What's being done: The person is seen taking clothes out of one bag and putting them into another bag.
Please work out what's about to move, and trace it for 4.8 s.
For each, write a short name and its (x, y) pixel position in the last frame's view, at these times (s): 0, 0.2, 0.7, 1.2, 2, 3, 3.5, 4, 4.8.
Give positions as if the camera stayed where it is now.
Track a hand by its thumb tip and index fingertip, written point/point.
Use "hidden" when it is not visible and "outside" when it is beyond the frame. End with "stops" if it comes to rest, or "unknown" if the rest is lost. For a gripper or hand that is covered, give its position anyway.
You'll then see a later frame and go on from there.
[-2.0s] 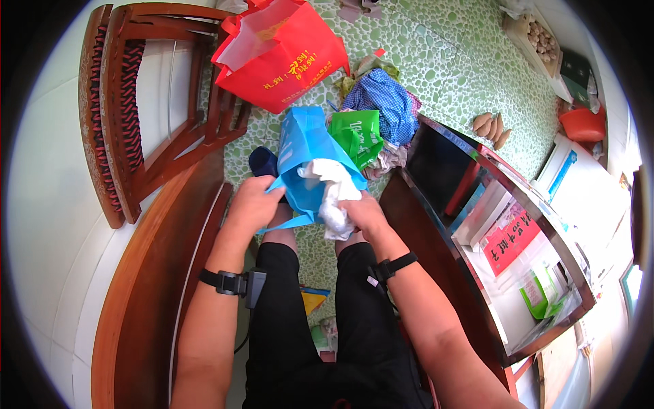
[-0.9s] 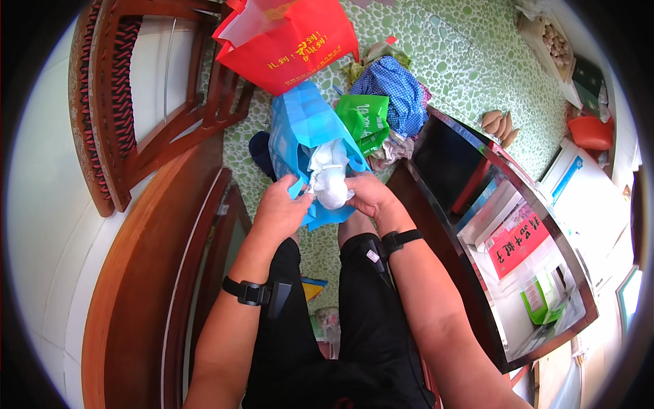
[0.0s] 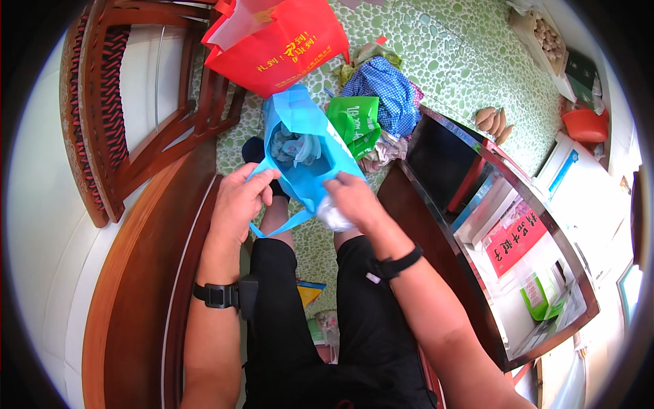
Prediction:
light blue tote bag: (309, 158) (303, 147) (297, 138) (302, 142) (294, 150) (306, 153) (281, 153) (269, 152) (276, 150)
white cloth: (296, 148) (292, 155) (285, 141) (291, 141) (294, 151) (288, 142) hidden hidden hidden
balled-up white plastic bag: (332, 214) (307, 191) (308, 179) (356, 188) (325, 176) (384, 235) (375, 198) (346, 178) (353, 219)
green tote bag: (355, 123) (355, 123) (355, 123) (355, 123) (355, 123) (355, 123) (355, 123) (355, 123) (372, 162)
left hand: (268, 170)/(276, 174) (274, 173)/(282, 180) (261, 163)/(269, 168) (238, 156)/(247, 159) (247, 167)/(255, 175) (236, 161)/(244, 168) (198, 185)/(206, 173) (197, 197)/(203, 193) (233, 197)/(238, 195)
right hand: (329, 179)/(329, 180) (302, 164)/(315, 162) (293, 158)/(308, 149) (340, 153)/(349, 144) (307, 164)/(318, 160) (361, 201)/(349, 191) (372, 173)/(383, 162) (340, 152)/(370, 141) (351, 188)/(358, 181)

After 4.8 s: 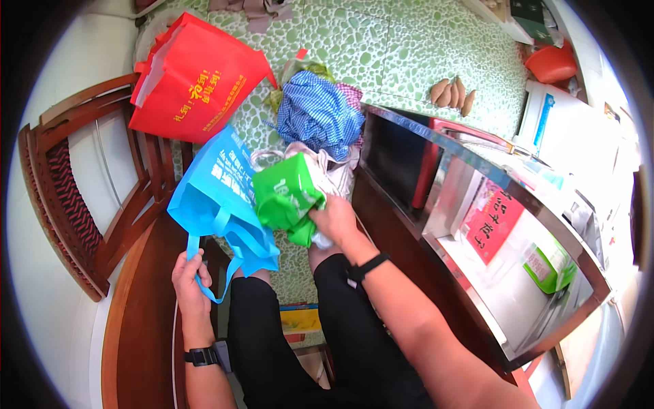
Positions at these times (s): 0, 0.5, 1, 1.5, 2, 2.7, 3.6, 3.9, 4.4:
light blue tote bag: (222, 199) (231, 201) (192, 173) (233, 180) (209, 160) (200, 162) (207, 162) (209, 169) (216, 181)
balled-up white plastic bag: (322, 240) hidden hidden hidden hidden (290, 265) (276, 256) (298, 255) (306, 245)
green tote bag: (287, 196) (353, 320) outside outside (241, 384) (176, 285) (143, 276) (155, 276) (150, 281)
pink floral cloth with striped trim: (327, 172) (317, 193) (294, 311) (274, 346) (237, 242) (199, 204) (219, 188) (237, 217) (251, 220)
left hand: (195, 253)/(200, 249) (209, 247)/(213, 247) (215, 244)/(212, 236) (205, 241)/(214, 231) (200, 234)/(204, 224) (207, 240)/(208, 223) (182, 254)/(190, 240) (175, 255)/(187, 237) (170, 250)/(188, 238)
right hand: (312, 211)/(318, 201) (365, 278)/(368, 252) (373, 316)/(371, 288) (358, 335)/(353, 307) (304, 290)/(296, 262) (237, 240)/(232, 219) (232, 238)/(232, 194) (254, 231)/(263, 202) (261, 214)/(265, 207)

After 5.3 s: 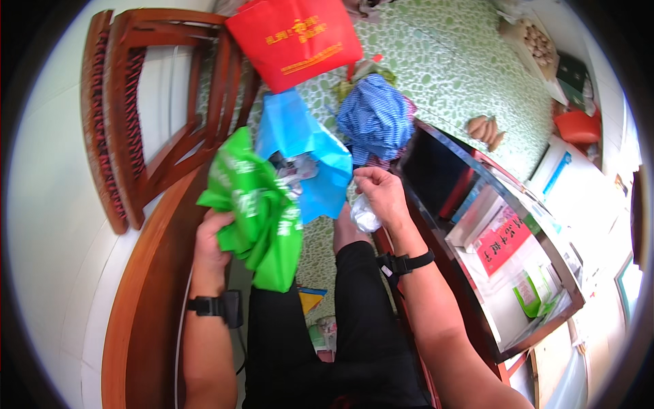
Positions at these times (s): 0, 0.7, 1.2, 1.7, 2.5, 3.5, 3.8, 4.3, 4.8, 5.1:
light blue tote bag: (305, 153) (350, 129) (339, 140) (329, 126) (348, 140) (328, 142) stops
balled-up white plastic bag: (365, 214) (379, 153) (413, 219) (377, 265) (397, 217) (397, 189) (377, 182) (365, 205) (375, 196) (358, 191)
green tote bag: (255, 210) (221, 216) (232, 216) (236, 215) (236, 213) (254, 196) (231, 177) (307, 89) (328, 98) (328, 98)
blue checked garment: (375, 118) (376, 111) (415, 150) (355, 181) (404, 149) (396, 120) stops
left hand: (230, 215)/(240, 197) (212, 197)/(232, 189) (224, 203)/(240, 193) (227, 204)/(244, 198) (228, 198)/(245, 194) (231, 208)/(240, 200) (210, 197)/(215, 178) (295, 86)/(286, 82) (355, 150)/(348, 146) (374, 199)/(361, 177)
right hand: (359, 180)/(357, 174) (390, 130)/(395, 130) (424, 193)/(423, 184) (379, 235)/(382, 222) (413, 193)/(421, 192) (398, 158)/(400, 156) (376, 142)/(370, 140) (364, 167)/(358, 165) (389, 152)/(377, 154) (376, 148)/(365, 149)

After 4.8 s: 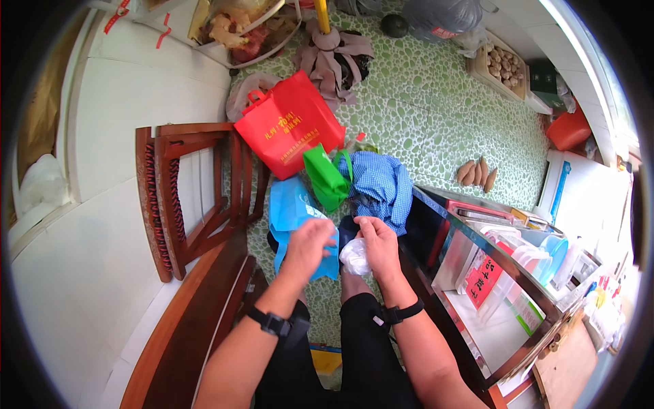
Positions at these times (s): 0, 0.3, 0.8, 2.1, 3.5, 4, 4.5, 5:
balled-up white plastic bag: (355, 257) (336, 254) (303, 255) hidden (234, 343) (219, 336) (212, 328) (220, 331)
red tote bag with yellow lettering: (289, 125) (289, 125) (289, 125) (306, 162) (387, 325) (388, 336) (403, 332) (376, 357)
left hand: (329, 224)/(330, 220) (343, 259)/(338, 243) (310, 266)/(295, 241) (282, 195)/(265, 198) (263, 318)/(247, 319) (253, 315)/(235, 311) (241, 305)/(226, 305) (253, 307)/(236, 305)
right hand: (361, 220)/(354, 223) (346, 220)/(340, 221) (315, 255)/(311, 247) (303, 218)/(299, 214) (362, 347)/(364, 345) (349, 351)/(342, 348) (376, 341)/(367, 340) (365, 369)/(358, 368)

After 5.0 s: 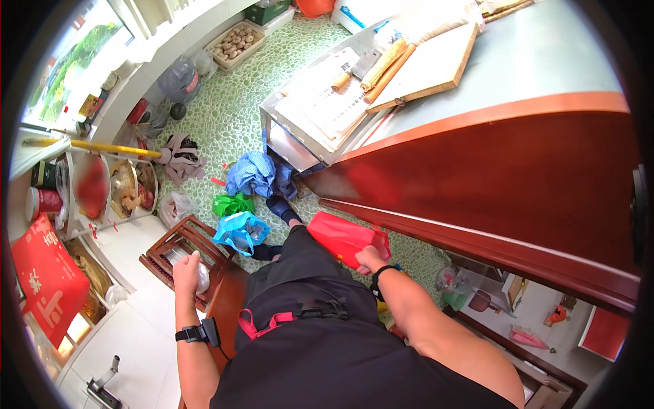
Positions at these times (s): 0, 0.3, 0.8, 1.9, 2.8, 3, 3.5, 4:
balled-up white plastic bag: (202, 278) (213, 287) (211, 269) (215, 227) (197, 249) (179, 256) (122, 197) (61, 243)
red tote bag with yellow lettering: (347, 239) (389, 259) (365, 245) stops
left hand: (196, 252)/(200, 263) (202, 263)/(207, 273) (187, 248)/(200, 254) (188, 262)/(178, 252) (151, 296)/(154, 279) (140, 314)/(141, 292) (195, 318)/(201, 310) (213, 328)/(220, 322)
right hand: (359, 255)/(358, 260) (398, 262)/(397, 265) (336, 226)/(336, 229) (196, 242)/(195, 242) (160, 278)/(165, 276) (143, 291)/(146, 288) (84, 238)/(77, 240) (38, 291)/(34, 294)

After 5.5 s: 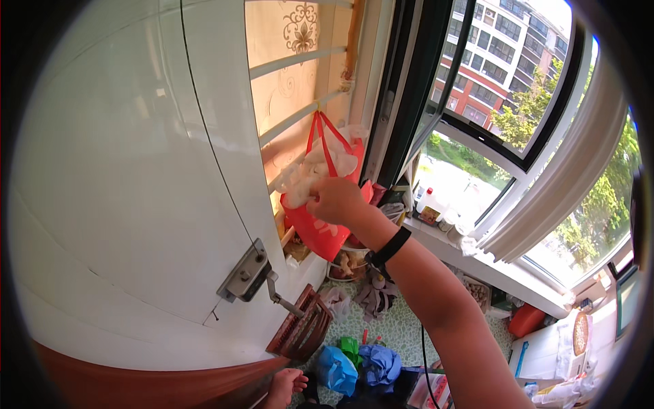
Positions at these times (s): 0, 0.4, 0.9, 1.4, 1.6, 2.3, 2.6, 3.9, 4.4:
balled-up white plastic bag: (300, 192) (298, 186) (282, 186) hidden hidden hidden hidden hidden hidden
blue checked garment: (380, 364) (380, 364) (380, 364) (380, 364) (380, 364) (380, 364) (377, 361) (376, 381) (368, 390)
left hand: (296, 370)/(300, 374) (292, 369)/(295, 372) (313, 376)/(314, 380) (325, 381)/(324, 383) (321, 378)/(313, 374) (320, 375)/(319, 374) (323, 368)/(321, 367) (360, 376)/(354, 377) (362, 373)/(366, 363)
right hand: (313, 203)/(316, 200) (317, 211)/(316, 201) (359, 327)/(355, 327) (374, 380)/(371, 382) (367, 382)/(366, 385) (362, 366)/(361, 366) (379, 358)/(386, 349) (381, 391)/(387, 384) (377, 402)/(372, 397)

